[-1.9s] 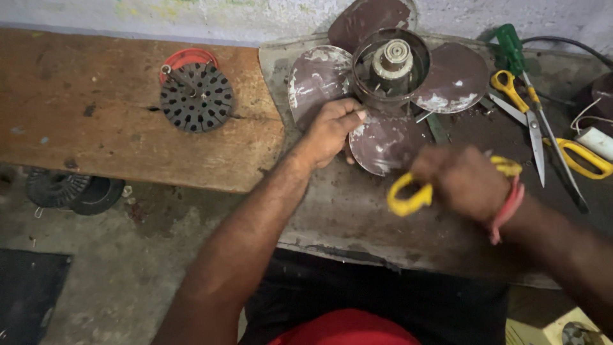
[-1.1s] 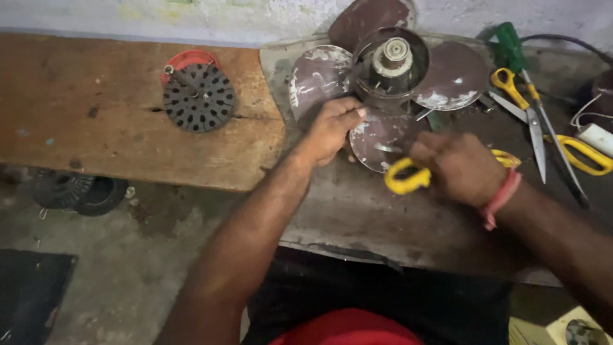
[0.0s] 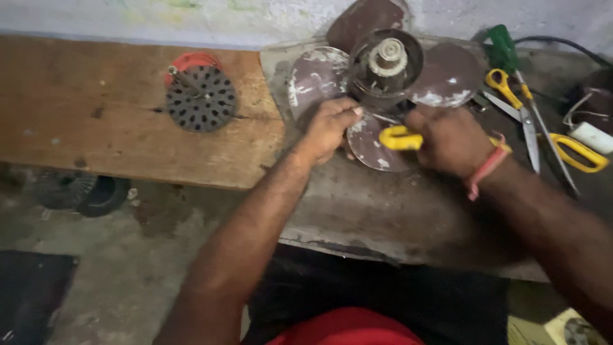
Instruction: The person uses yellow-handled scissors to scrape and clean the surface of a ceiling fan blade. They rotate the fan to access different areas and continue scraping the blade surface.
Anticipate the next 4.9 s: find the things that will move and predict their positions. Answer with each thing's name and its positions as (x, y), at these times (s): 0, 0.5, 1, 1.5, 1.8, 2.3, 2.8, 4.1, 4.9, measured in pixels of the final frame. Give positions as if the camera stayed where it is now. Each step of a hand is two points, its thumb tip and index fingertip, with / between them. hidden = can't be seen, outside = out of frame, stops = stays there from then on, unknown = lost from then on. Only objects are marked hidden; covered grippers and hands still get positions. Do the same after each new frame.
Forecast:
yellow-handled scissors: (445, 138) (432, 154) (431, 167) (429, 153) (419, 162) (410, 148) (412, 137) (412, 164) (418, 148)
left hand: (357, 109)/(364, 116) (348, 93)/(361, 113) (340, 87)/(368, 116) (338, 86)/(364, 110) (332, 81)/(370, 108) (327, 82)/(369, 107) stops
right hand: (420, 153)/(415, 133) (411, 163)/(399, 146) (403, 163)/(393, 151) (396, 169)/(388, 154) (388, 164)/(380, 144) (386, 152)/(379, 138) (380, 151)/(379, 134) (383, 165)/(379, 149) (388, 155)/(385, 141)

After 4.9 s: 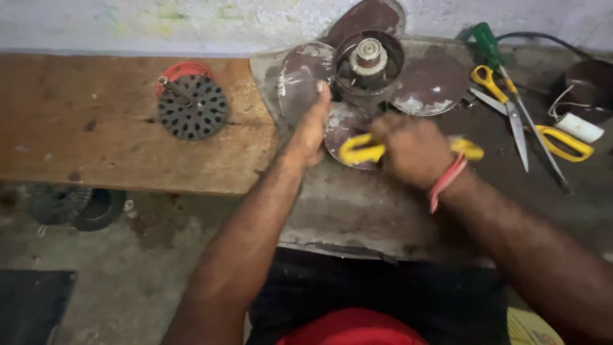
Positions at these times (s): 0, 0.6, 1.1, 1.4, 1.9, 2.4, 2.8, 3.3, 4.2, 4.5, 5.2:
yellow-handled scissors: (410, 146) (402, 170) (408, 143) (403, 163) (410, 132) (407, 150) (413, 141) (482, 142) (475, 142) (476, 143) (483, 143)
left hand: (321, 84)/(364, 106) (322, 78)/(366, 107) (321, 81)/(362, 105) (322, 79)/(365, 104) (326, 87)/(368, 104) (327, 83)/(371, 103) (325, 80)/(366, 98) (348, 108)/(333, 107) (340, 104)/(327, 108) (350, 117)/(351, 98) (358, 98)/(350, 110)
right hand: (382, 153)/(378, 139) (374, 161)/(367, 142) (378, 151)/(376, 135) (372, 157)/(366, 142) (382, 148)/(379, 131) (376, 160)/(369, 141) (386, 138)/(386, 123) (450, 136)/(456, 114) (437, 147)/(447, 124) (438, 147)/(447, 126) (443, 145)/(458, 121)

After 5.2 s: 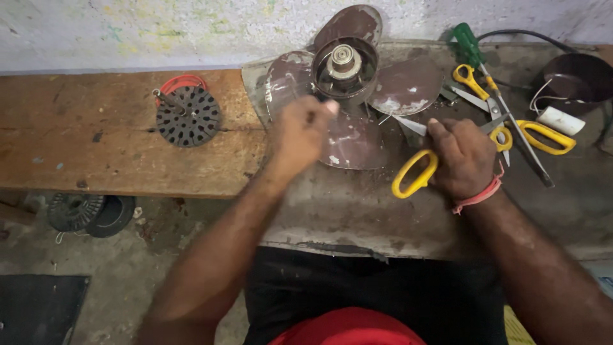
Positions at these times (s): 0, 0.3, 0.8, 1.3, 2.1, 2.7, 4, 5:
yellow-handled scissors: (454, 141) (454, 139) (456, 135) (458, 132) (452, 137) (460, 140) (416, 172) (396, 147)
left hand: (334, 104)/(328, 116) (293, 88)/(276, 36) (372, 56)/(343, 29) (349, 38)/(310, 53) (340, 166)/(340, 161) (363, 133)/(369, 126) (323, 135)/(342, 128) (315, 133)/(327, 125)
right hand: (418, 145)/(428, 121) (420, 140)/(429, 119) (419, 145)/(434, 119) (424, 134)/(436, 116) (418, 147)/(421, 122) (429, 146)/(430, 125) (399, 179)/(395, 164) (377, 151)/(373, 134)

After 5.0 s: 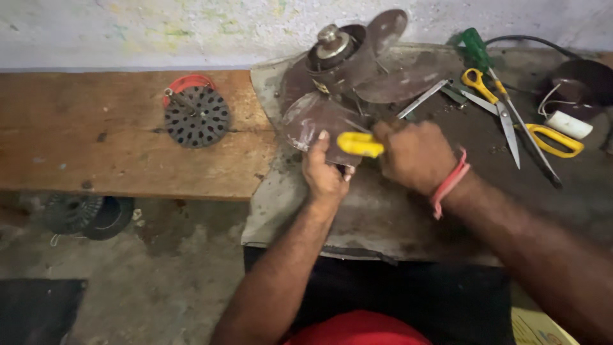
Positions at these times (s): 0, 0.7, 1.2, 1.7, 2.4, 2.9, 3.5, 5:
yellow-handled scissors: (402, 149) (396, 177) (399, 172) (402, 152) (399, 176) (391, 169) (392, 134) (392, 141)
left hand: (320, 135)/(332, 127) (310, 138)/(323, 125) (317, 137)/(327, 132) (314, 136)/(332, 127) (315, 139)/(326, 126) (317, 136)/(330, 128) (322, 133)/(343, 132) (356, 144)/(359, 136)
right hand: (383, 152)/(380, 136) (377, 178)/(376, 162) (375, 178)/(375, 162) (380, 162)/(381, 144) (377, 179)/(376, 161) (375, 168)/(374, 152) (375, 143)/(375, 128) (369, 150)/(373, 127)

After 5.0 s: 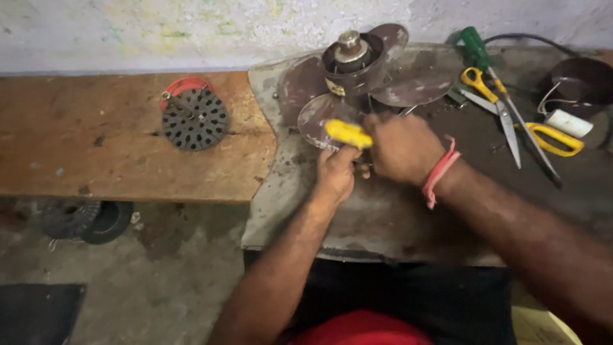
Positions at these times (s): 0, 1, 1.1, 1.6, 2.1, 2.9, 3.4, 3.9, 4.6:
yellow-handled scissors: (391, 143) (394, 151) (399, 154) (415, 145) (401, 160) (403, 151) (445, 142) (475, 157) (479, 134)
left hand: (355, 146)/(358, 138) (353, 143)/(360, 138) (351, 144)/(359, 140) (350, 146)/(354, 138) (350, 145)/(357, 140) (349, 146)/(352, 138) (361, 150)/(365, 148) (321, 158)/(313, 135) (371, 143)/(359, 145)
right hand: (368, 151)/(372, 128) (380, 154)/(381, 137) (380, 150)/(381, 136) (401, 158)/(396, 138) (392, 160)/(387, 141) (386, 155)/(385, 138) (426, 139)/(435, 129) (436, 146)/(446, 134) (447, 148)/(442, 127)

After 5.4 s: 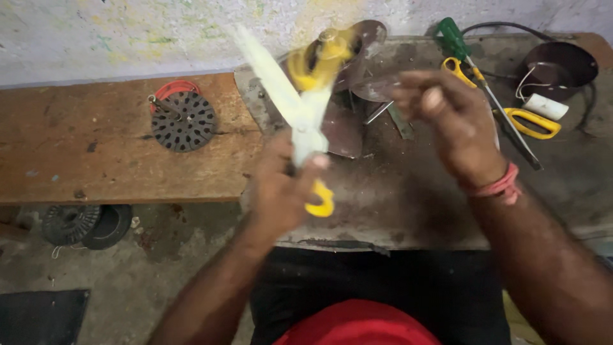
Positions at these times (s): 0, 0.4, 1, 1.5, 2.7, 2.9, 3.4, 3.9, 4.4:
yellow-handled scissors: (306, 129) (252, 135) (253, 143) stops
flat green strip: (400, 122) (400, 122) (405, 116) (414, 113) (418, 110) (410, 122) stops
small reddish-brown sandpaper piece: hidden hidden hidden hidden hidden hidden (461, 61) (452, 66) (455, 73)
left hand: (323, 160)/(315, 137) (258, 152)/(250, 144) (340, 153)/(353, 129) (389, 171)/(377, 163) (357, 120)/(354, 108) (303, 112)/(295, 90) (302, 120)/(285, 95) (315, 123)/(301, 112) (303, 119)/(309, 116)
right hand: (426, 94)/(403, 84) (390, 126)/(415, 111) (406, 122)/(412, 105) (445, 111)/(437, 115) (429, 114)/(433, 110) (441, 84)/(453, 74) (466, 57)/(464, 65) (455, 70)/(457, 42) (462, 62)/(463, 58)

